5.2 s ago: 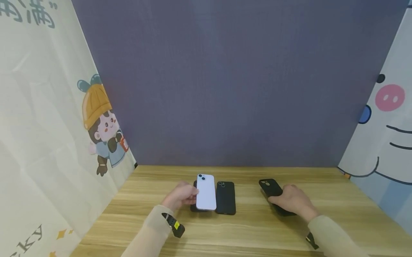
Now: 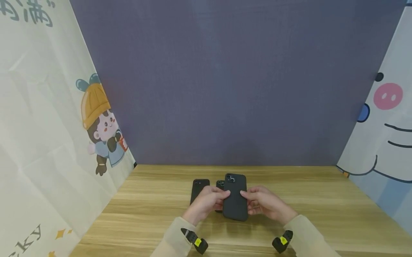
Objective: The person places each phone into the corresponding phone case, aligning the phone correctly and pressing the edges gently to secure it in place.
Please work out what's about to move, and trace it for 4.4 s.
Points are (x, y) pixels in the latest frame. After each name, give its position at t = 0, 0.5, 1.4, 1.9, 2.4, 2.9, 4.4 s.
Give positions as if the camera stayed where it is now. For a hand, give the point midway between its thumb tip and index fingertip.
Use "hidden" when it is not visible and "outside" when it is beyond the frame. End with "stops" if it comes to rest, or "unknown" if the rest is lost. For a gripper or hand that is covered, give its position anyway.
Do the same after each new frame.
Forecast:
white smartphone: (235, 197) (235, 202) (236, 207) (236, 210) (236, 205) (237, 195) (239, 185)
black phone case: (235, 197) (235, 202) (236, 207) (236, 210) (236, 205) (237, 195) (239, 185)
left hand: (232, 195) (233, 200) (234, 202) (234, 204) (231, 196) (227, 188) (223, 190)
right hand: (244, 198) (249, 189) (251, 193) (251, 200) (253, 197) (256, 192) (257, 183)

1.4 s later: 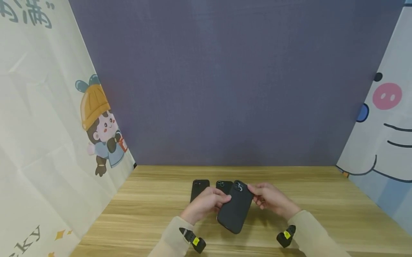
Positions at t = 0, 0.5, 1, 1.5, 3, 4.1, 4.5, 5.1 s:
white smartphone: (236, 207) (236, 211) (235, 205) (236, 195) (238, 186) (242, 188) (242, 189) (244, 196)
black phone case: (236, 207) (236, 211) (235, 205) (236, 195) (238, 186) (242, 188) (242, 189) (244, 196)
left hand: (233, 202) (233, 204) (231, 196) (226, 189) (222, 191) (225, 195) (226, 196) (227, 191)
right hand: (251, 194) (251, 200) (253, 198) (255, 192) (256, 184) (260, 179) (262, 181) (259, 182)

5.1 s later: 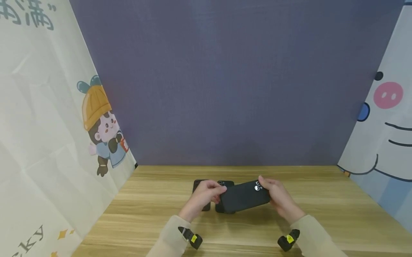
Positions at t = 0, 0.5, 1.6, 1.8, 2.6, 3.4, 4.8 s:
white smartphone: (245, 196) (244, 202) (235, 184) (237, 183) (237, 184) (235, 189) (240, 192)
black phone case: (245, 196) (244, 202) (235, 184) (237, 183) (237, 184) (235, 189) (240, 192)
left hand: (227, 191) (228, 205) (224, 189) (226, 190) (230, 198) (228, 197) (236, 194)
right hand: (260, 182) (256, 185) (245, 194) (244, 193) (247, 192) (244, 193) (249, 196)

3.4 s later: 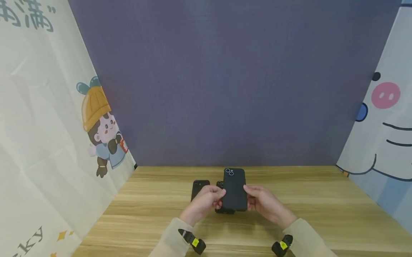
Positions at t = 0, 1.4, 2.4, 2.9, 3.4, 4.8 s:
white smartphone: (234, 189) (240, 193) (240, 193) (243, 195) (244, 197) (249, 198)
black phone case: (234, 189) (240, 193) (240, 193) (243, 195) (244, 197) (249, 198)
left hand: (228, 197) (235, 195) (246, 201) (248, 204) (251, 207) (256, 205)
right hand: (243, 193) (248, 196) (248, 198) (253, 201) (259, 201) (269, 198)

